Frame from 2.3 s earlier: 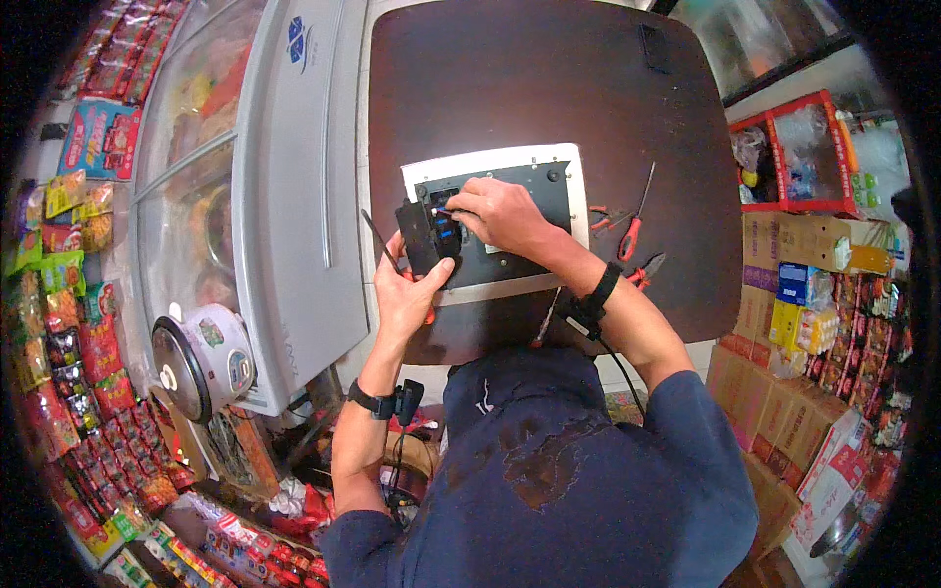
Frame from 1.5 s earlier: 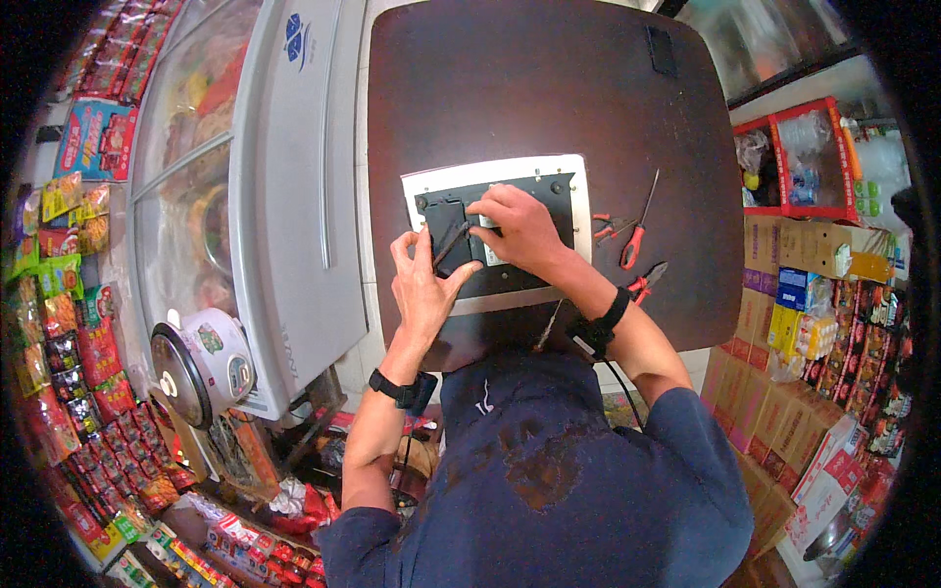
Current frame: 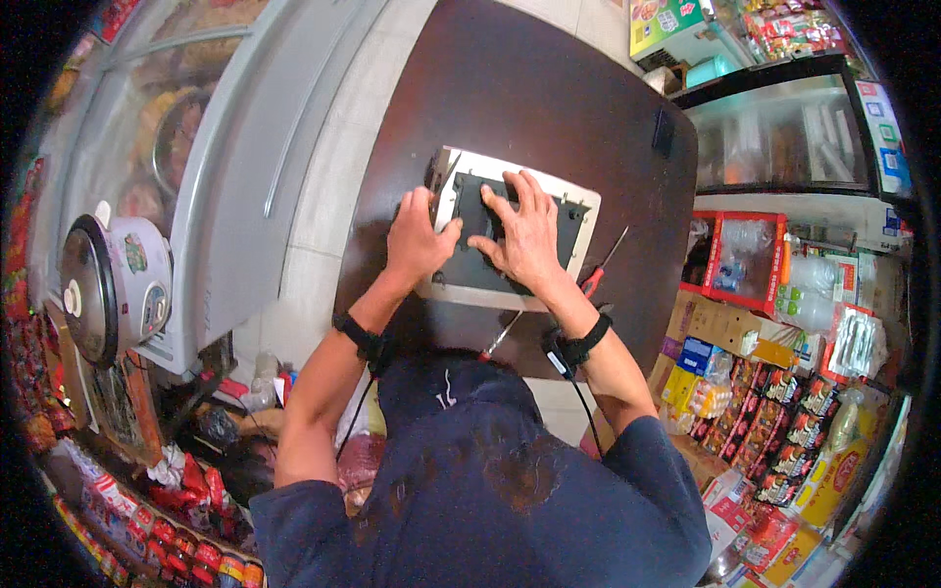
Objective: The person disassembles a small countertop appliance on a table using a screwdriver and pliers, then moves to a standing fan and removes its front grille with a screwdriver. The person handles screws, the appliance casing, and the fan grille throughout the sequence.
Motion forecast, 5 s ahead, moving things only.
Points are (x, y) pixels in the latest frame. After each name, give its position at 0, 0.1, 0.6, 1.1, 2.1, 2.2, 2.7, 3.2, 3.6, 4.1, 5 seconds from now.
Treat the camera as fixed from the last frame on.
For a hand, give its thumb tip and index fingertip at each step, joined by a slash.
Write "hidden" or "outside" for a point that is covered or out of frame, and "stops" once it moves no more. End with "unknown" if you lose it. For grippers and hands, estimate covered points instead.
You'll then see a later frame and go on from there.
orange-handled screwdriver: (434, 198) (432, 199) (432, 192) (427, 192) (439, 302) (454, 323) (483, 315) (554, 297) (580, 311) (560, 323) (491, 335)
small metal screw: hidden hidden hidden hidden hidden hidden (571, 163) (640, 187) (653, 228) (645, 233) (548, 249)
left hand: (456, 220)/(431, 201) (458, 223)/(430, 201) (460, 230)/(432, 181) (453, 228)/(427, 179) (454, 282)/(452, 257) (473, 312)/(469, 289) (502, 316)/(492, 290) (562, 323)/(546, 270) (560, 350)/(573, 297) (530, 360)/(555, 313) (457, 368)/(480, 332)
right hand: (476, 242)/(486, 188) (476, 240)/(487, 188) (476, 224)/(514, 161) (473, 219)/(510, 156) (581, 254)/(586, 243) (580, 230)/(585, 218) (569, 163)/(574, 158) (649, 192)/(644, 189) (670, 226)/(662, 226) (658, 232)/(651, 235) (556, 241)/(540, 244)

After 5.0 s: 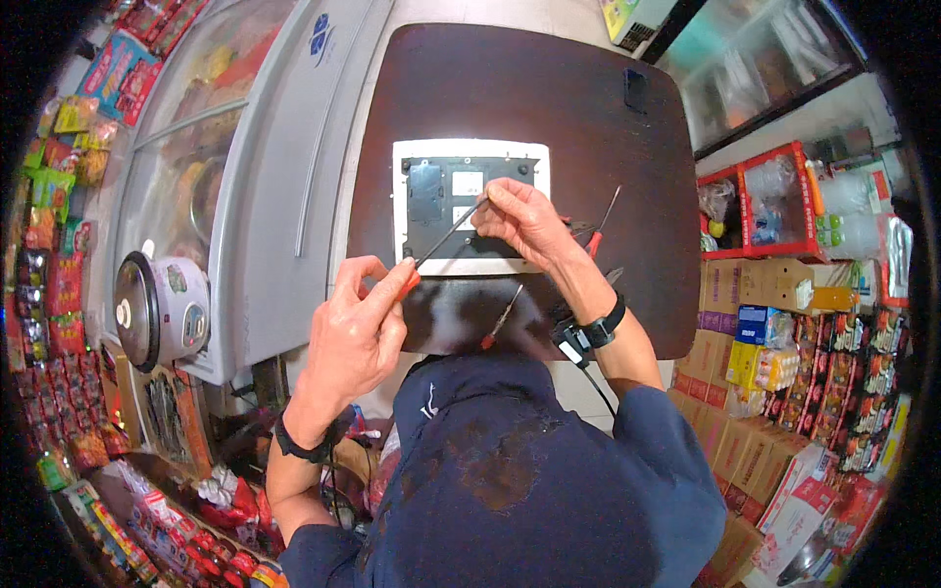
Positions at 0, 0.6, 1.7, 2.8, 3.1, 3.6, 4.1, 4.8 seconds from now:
orange-handled screwdriver: (416, 268) (382, 302) (399, 252) (410, 238) (421, 218) (436, 220) (427, 225) (411, 238)
small metal screw: (487, 197) (445, 247) (424, 231) (425, 217) hidden hidden hidden hidden
left hand: (390, 303)/(402, 265) (364, 330)/(356, 317) (395, 274)/(390, 261) (407, 265)/(407, 244) (417, 235)/(408, 220) (425, 248)/(423, 227) (423, 247)/(408, 232) (398, 267)/(389, 241)
right hand: (491, 187)/(479, 195) (447, 244)/(443, 243) (429, 231)/(427, 223) (432, 234)/(429, 216) (430, 236)/(430, 222) (426, 234)/(427, 227) (424, 234)/(427, 225) (429, 236)/(419, 211)

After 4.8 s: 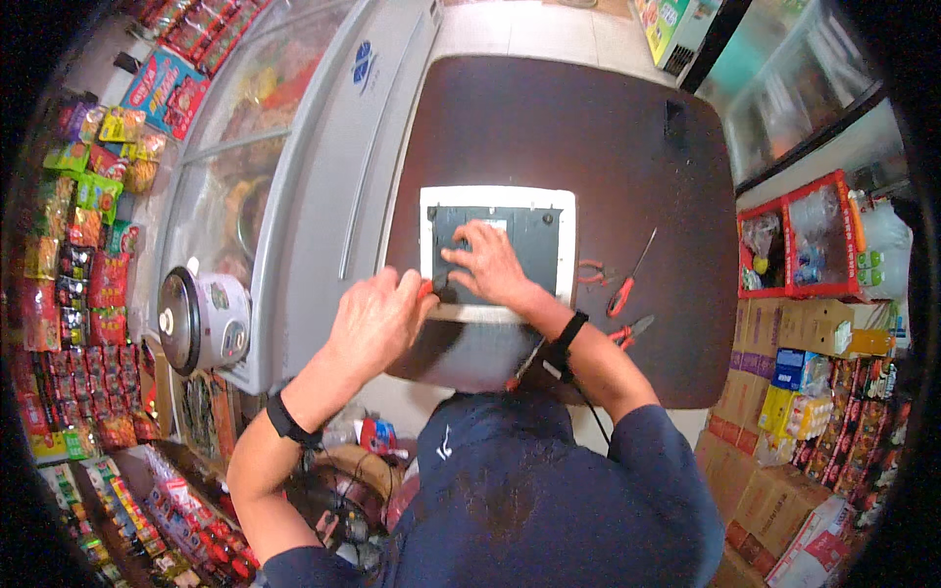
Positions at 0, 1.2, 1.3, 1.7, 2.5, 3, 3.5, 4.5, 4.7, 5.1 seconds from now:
left hand: (417, 314)/(409, 289) (427, 303)/(418, 264) (426, 294)/(414, 263) (429, 301)/(422, 284) (430, 300)/(424, 281) (420, 302)/(442, 280) (436, 292)/(442, 263) (447, 286)/(413, 278) (451, 288)/(415, 276) (451, 293)/(421, 281)
right hand: (457, 277)/(447, 253) (459, 279)/(446, 247) (460, 278)/(446, 245) (470, 271)/(472, 231) (473, 265)/(475, 226) (471, 265)/(474, 225) (453, 272)/(451, 260) stops

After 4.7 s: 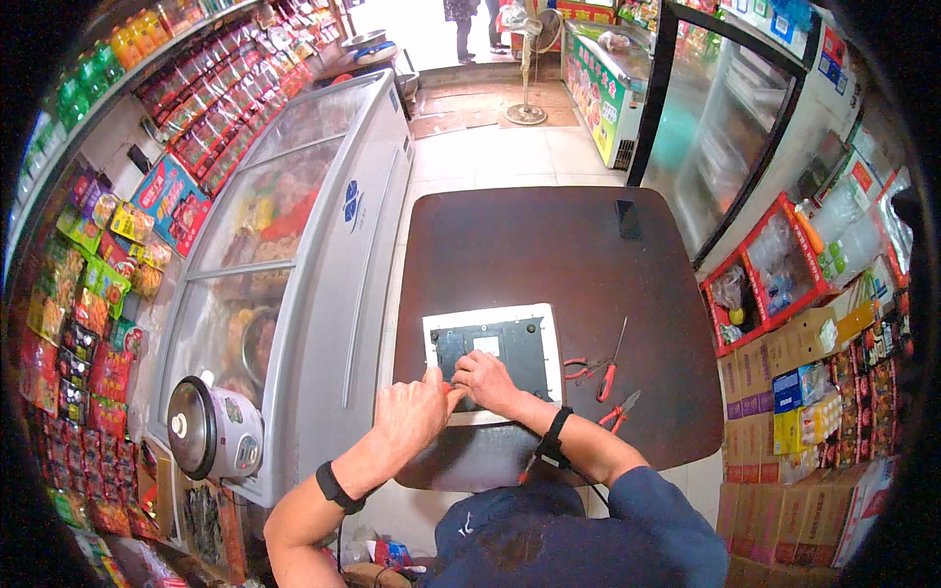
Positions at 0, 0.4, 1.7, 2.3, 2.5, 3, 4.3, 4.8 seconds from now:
orange-handled screwdriver: (448, 387) (450, 386) (447, 391) (442, 392) (433, 399) stops
left hand: (460, 393)/(429, 387) (462, 397)/(435, 390) (453, 398)/(432, 395) (441, 396)/(422, 393) (429, 409)/(416, 399) (428, 408)/(426, 399) (437, 403)/(424, 401) (436, 403)/(428, 403)
right hand: (459, 386)/(459, 381) (457, 387)/(458, 382) (456, 391)/(454, 376) (461, 389)/(454, 372) (465, 397)/(454, 371) (466, 406)/(454, 376) stops

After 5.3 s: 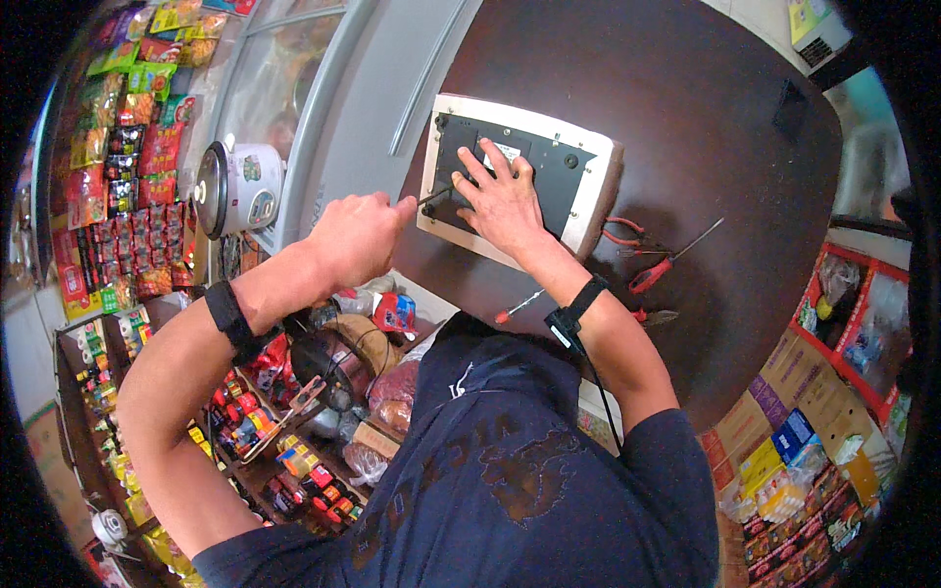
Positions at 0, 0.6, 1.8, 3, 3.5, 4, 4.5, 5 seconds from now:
orange-handled screwdriver: (413, 206) (409, 204) (449, 181) (388, 215) (381, 225) (370, 242) (358, 238) (359, 241)
small metal screw: hidden hidden (666, 123) (538, 149) (531, 164) (491, 178) (484, 195) (480, 202)
left hand: (390, 227)/(401, 211) (400, 207)/(401, 206) (435, 201)/(441, 169) (364, 240)/(375, 203) (357, 247)/(370, 212) (346, 264)/(353, 239) (338, 257)/(332, 226) (360, 250)/(328, 219)
right hand: (465, 212)/(460, 175) (463, 212)/(456, 175) (662, 123)/(668, 125) (551, 146)/(548, 121) (534, 161)/(543, 130) (495, 178)/(489, 167) (488, 199)/(489, 191) (489, 205)/(490, 197)

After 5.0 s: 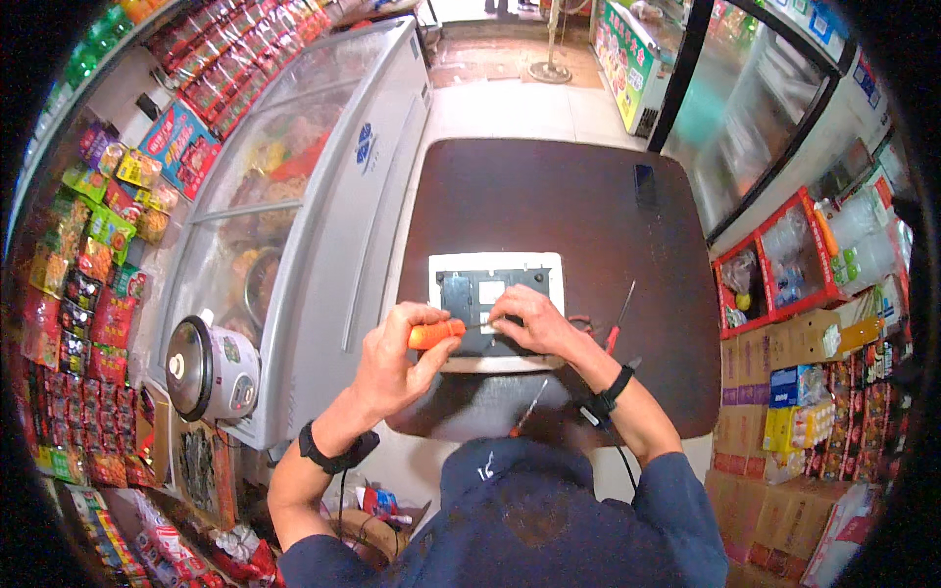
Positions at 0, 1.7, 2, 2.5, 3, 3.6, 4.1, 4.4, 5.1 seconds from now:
orange-handled screwdriver: (459, 328) (449, 294) (451, 295) (447, 293) (446, 292) (446, 283) (443, 255) (447, 260) (449, 266)
small metal screw: (490, 323) (452, 264) (452, 265) (452, 262) (452, 261) (453, 260) (457, 252) (464, 255) (467, 261)
left hand: (454, 341)/(437, 313) (462, 337)/(454, 309) (456, 335)/(457, 317) (460, 331)/(448, 313) (458, 330)/(447, 312) (458, 317)/(447, 296) (449, 265)/(433, 249) (449, 271)/(428, 260) (430, 285)/(441, 254)
right hand: (496, 323)/(496, 317) (464, 305)/(458, 279) (463, 307)/(460, 281) (466, 300)/(464, 277) (466, 301)/(464, 282) (466, 301)/(463, 283) (464, 302)/(461, 282) (464, 305)/(460, 283) (461, 310)/(455, 282)

